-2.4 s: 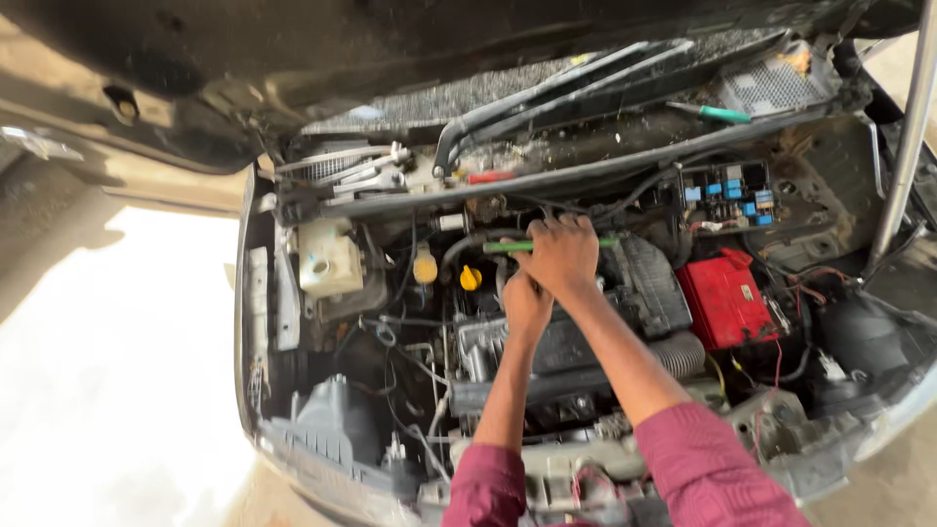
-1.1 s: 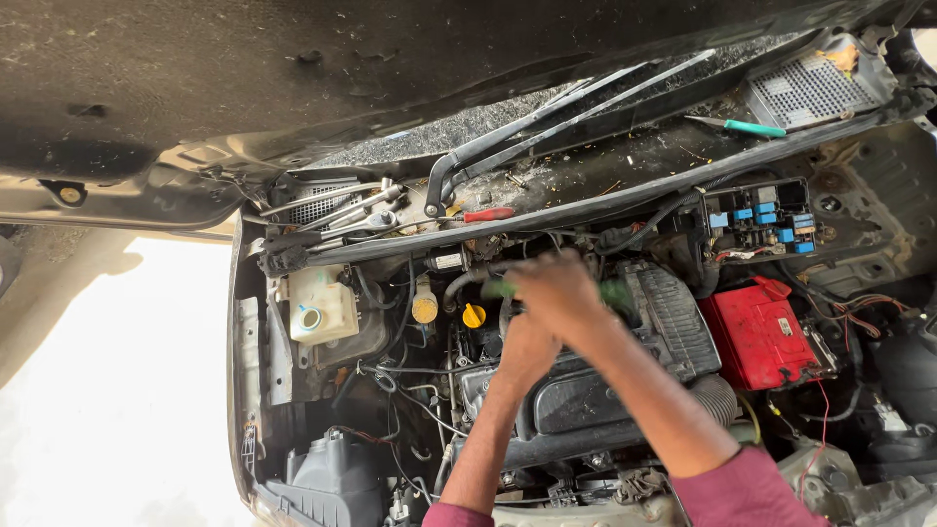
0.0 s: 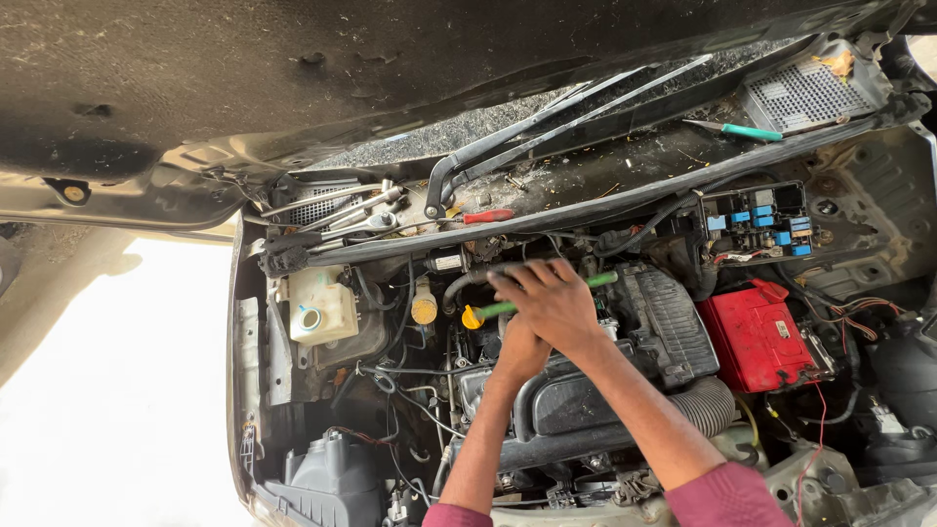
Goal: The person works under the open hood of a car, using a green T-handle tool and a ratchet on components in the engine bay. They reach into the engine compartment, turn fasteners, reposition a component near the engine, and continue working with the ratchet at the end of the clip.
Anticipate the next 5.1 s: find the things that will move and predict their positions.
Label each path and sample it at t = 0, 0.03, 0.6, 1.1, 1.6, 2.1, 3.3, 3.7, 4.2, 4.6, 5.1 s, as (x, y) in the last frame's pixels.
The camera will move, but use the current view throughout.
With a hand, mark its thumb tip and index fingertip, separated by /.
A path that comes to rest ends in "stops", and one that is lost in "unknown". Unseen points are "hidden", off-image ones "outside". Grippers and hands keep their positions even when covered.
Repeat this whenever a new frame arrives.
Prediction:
green T-handle socket wrench: (542, 296) (544, 297) (565, 290) (549, 287) (565, 291) (549, 288) stops
left hand: (558, 323)/(562, 308) (557, 324)/(559, 307) (565, 315)/(559, 301) (560, 322)/(553, 301) (564, 307)/(564, 295) (572, 317)/(559, 287) (561, 309)/(558, 292) (553, 306)/(552, 298) (554, 297)/(553, 285) (562, 302)/(555, 291) (570, 310)/(565, 291)
right hand: (509, 296)/(489, 268) (505, 299)/(492, 267) (549, 253)/(555, 272) (507, 286)/(499, 274) (544, 264)/(557, 244) (515, 295)/(529, 260) (571, 278)/(560, 281) (537, 300)/(546, 286) (563, 287)/(558, 281) (575, 274)/(549, 282) (524, 300)/(509, 270)

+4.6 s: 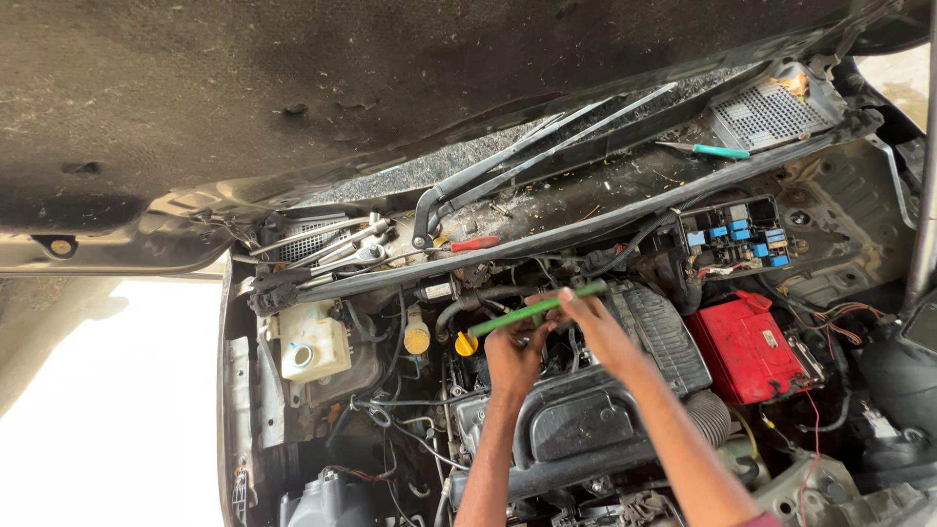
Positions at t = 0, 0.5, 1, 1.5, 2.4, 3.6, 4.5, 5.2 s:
right hand: (562, 296)/(538, 305) (514, 324)/(497, 296) (509, 284)/(525, 290) (508, 301)/(505, 304) (527, 315)/(502, 298) (559, 344)/(549, 325) (548, 374)/(549, 371) (550, 363)/(551, 358)

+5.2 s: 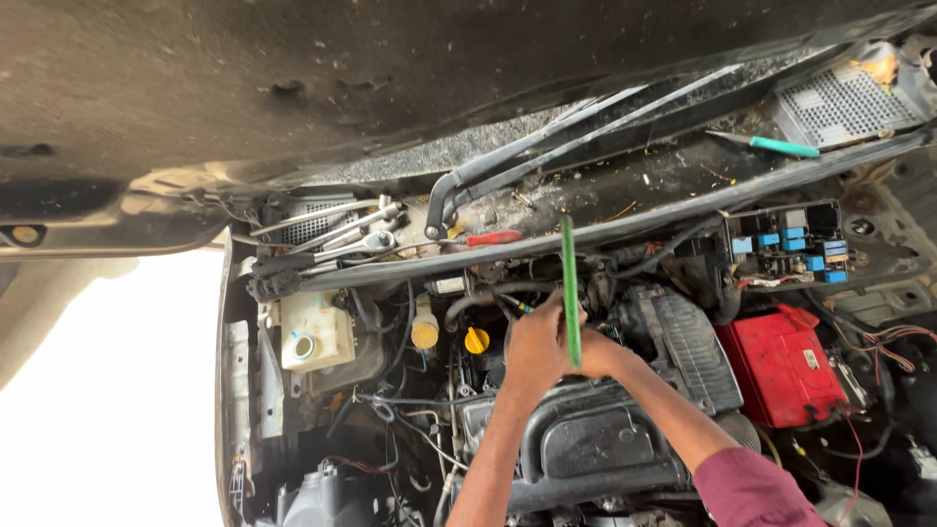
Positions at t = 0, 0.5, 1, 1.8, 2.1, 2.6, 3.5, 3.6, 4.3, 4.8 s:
green T-handle socket wrench: (570, 297) (511, 330) (377, 320) (474, 228) stops
black ignition coil: hidden hidden (469, 371) (469, 371) (467, 376) (492, 381) (501, 377) (502, 378) (503, 371) (500, 348)
small metal bolt: hidden (571, 308) (588, 206) hidden hidden hidden hidden hidden hidden hidden
left hand: (580, 314)/(572, 307) (543, 320)/(545, 309) (343, 328)/(359, 325) (475, 248)/(484, 269) (484, 368)/(479, 370) (494, 394)/(490, 391) (494, 433)/(490, 441) (502, 437)/(496, 446) (499, 429)/(496, 443) (502, 426)/(498, 443)
right hand: (564, 361)/(566, 355) (576, 307)/(584, 306) (594, 198)/(598, 195) (608, 192)/(613, 197) (574, 245)/(588, 237) (528, 381)/(524, 375) (522, 377)/(509, 365) (518, 376)/(515, 372) (511, 397)/(501, 378) (517, 344)/(540, 342)

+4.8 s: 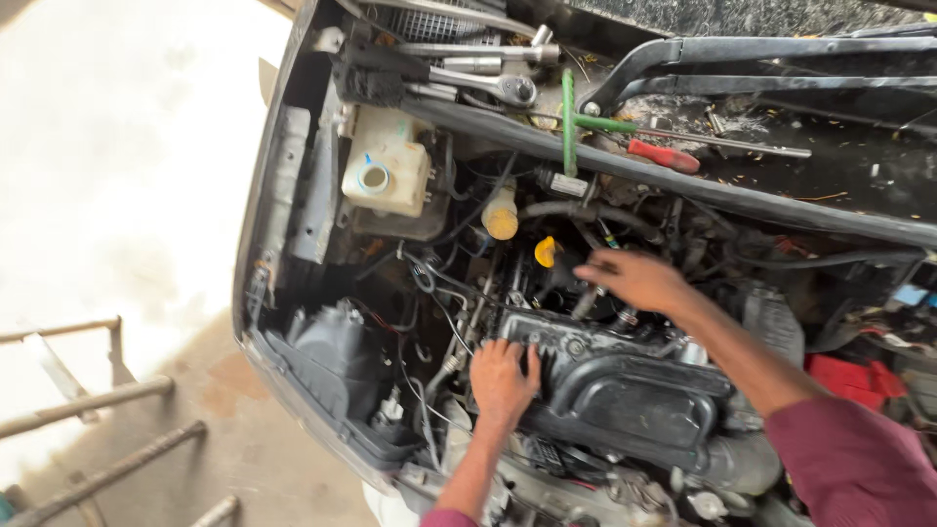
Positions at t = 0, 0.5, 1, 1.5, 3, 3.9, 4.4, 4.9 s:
black ignition coil: (568, 272) (571, 264) (570, 255) (574, 238) (583, 362) (656, 298) (636, 113) (631, 116)
right hand: (581, 274)/(599, 280) (556, 248)/(565, 234) (570, 276)/(558, 244) (588, 241)/(581, 227) (573, 388)/(564, 383) (670, 283)/(645, 276) (619, 97)/(607, 130) (645, 126)/(661, 100)

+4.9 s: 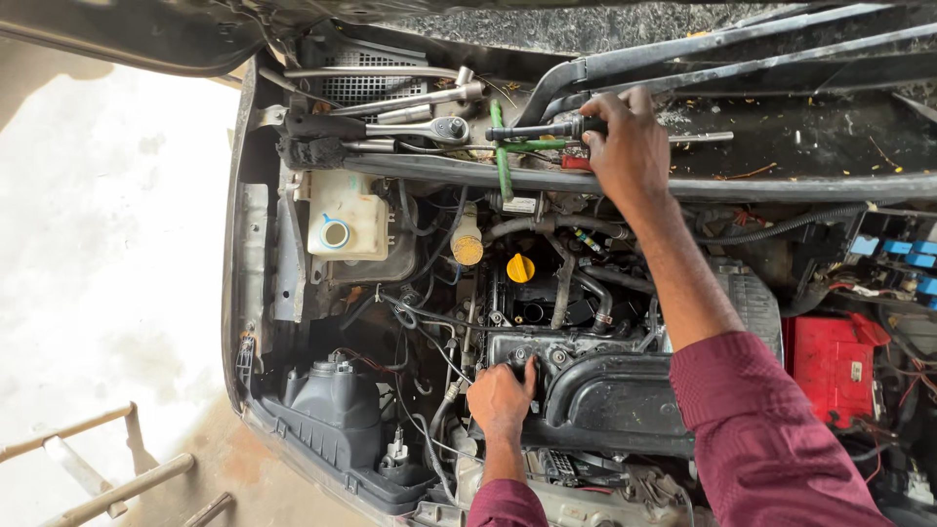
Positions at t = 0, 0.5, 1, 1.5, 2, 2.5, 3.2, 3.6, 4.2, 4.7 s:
green T-handle socket wrench: (564, 143) (564, 143) (564, 143) (584, 145) (563, 150) (748, 158) outside stops
black ignition coil: (559, 129) (550, 131) (600, 291) (599, 407) (580, 401) (568, 401) (544, 417) (567, 422) (680, 128) (605, 139)
left hand: (532, 358)/(506, 381) (532, 360)/(504, 384) (530, 358)/(502, 374) (549, 156)/(555, 134) (539, 157)/(562, 123) (733, 168)/(752, 157) (833, 158)/(853, 139) (579, 169)/(617, 150) (569, 160)/(585, 140) (558, 150)/(564, 118)
right hand: (581, 132)/(589, 106) (562, 157)/(589, 119) (583, 326)/(598, 291) (586, 442)/(587, 412) (574, 438)/(565, 412) (565, 439)/(554, 409) (539, 456)/(535, 422) (562, 463)/(556, 427) (674, 173)/(686, 126) (612, 167)/(632, 117)

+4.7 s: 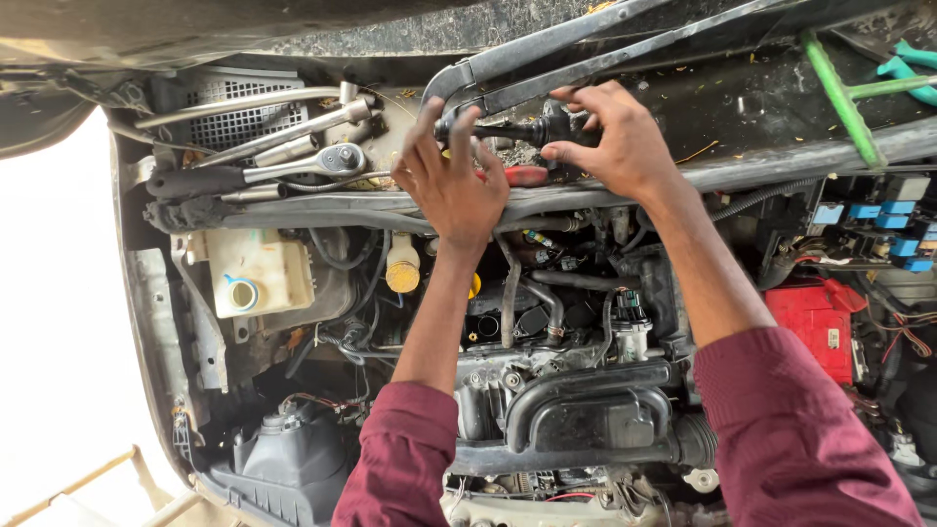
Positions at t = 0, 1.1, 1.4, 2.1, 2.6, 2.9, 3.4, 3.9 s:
left hand: (475, 151)/(472, 116) (482, 374)/(476, 365) (503, 323)/(495, 321) (522, 286)/(505, 289) (521, 289)/(512, 300) (529, 291)/(505, 292) (520, 289)/(504, 291) (533, 301)/(518, 309)
right hand: (544, 157)/(558, 94) (640, 379)/(644, 356) (622, 377)/(626, 364) (547, 324)/(535, 311) (549, 321)/(529, 306) (562, 322)/(560, 321) (561, 314)/(541, 303) (570, 317)/(580, 297)

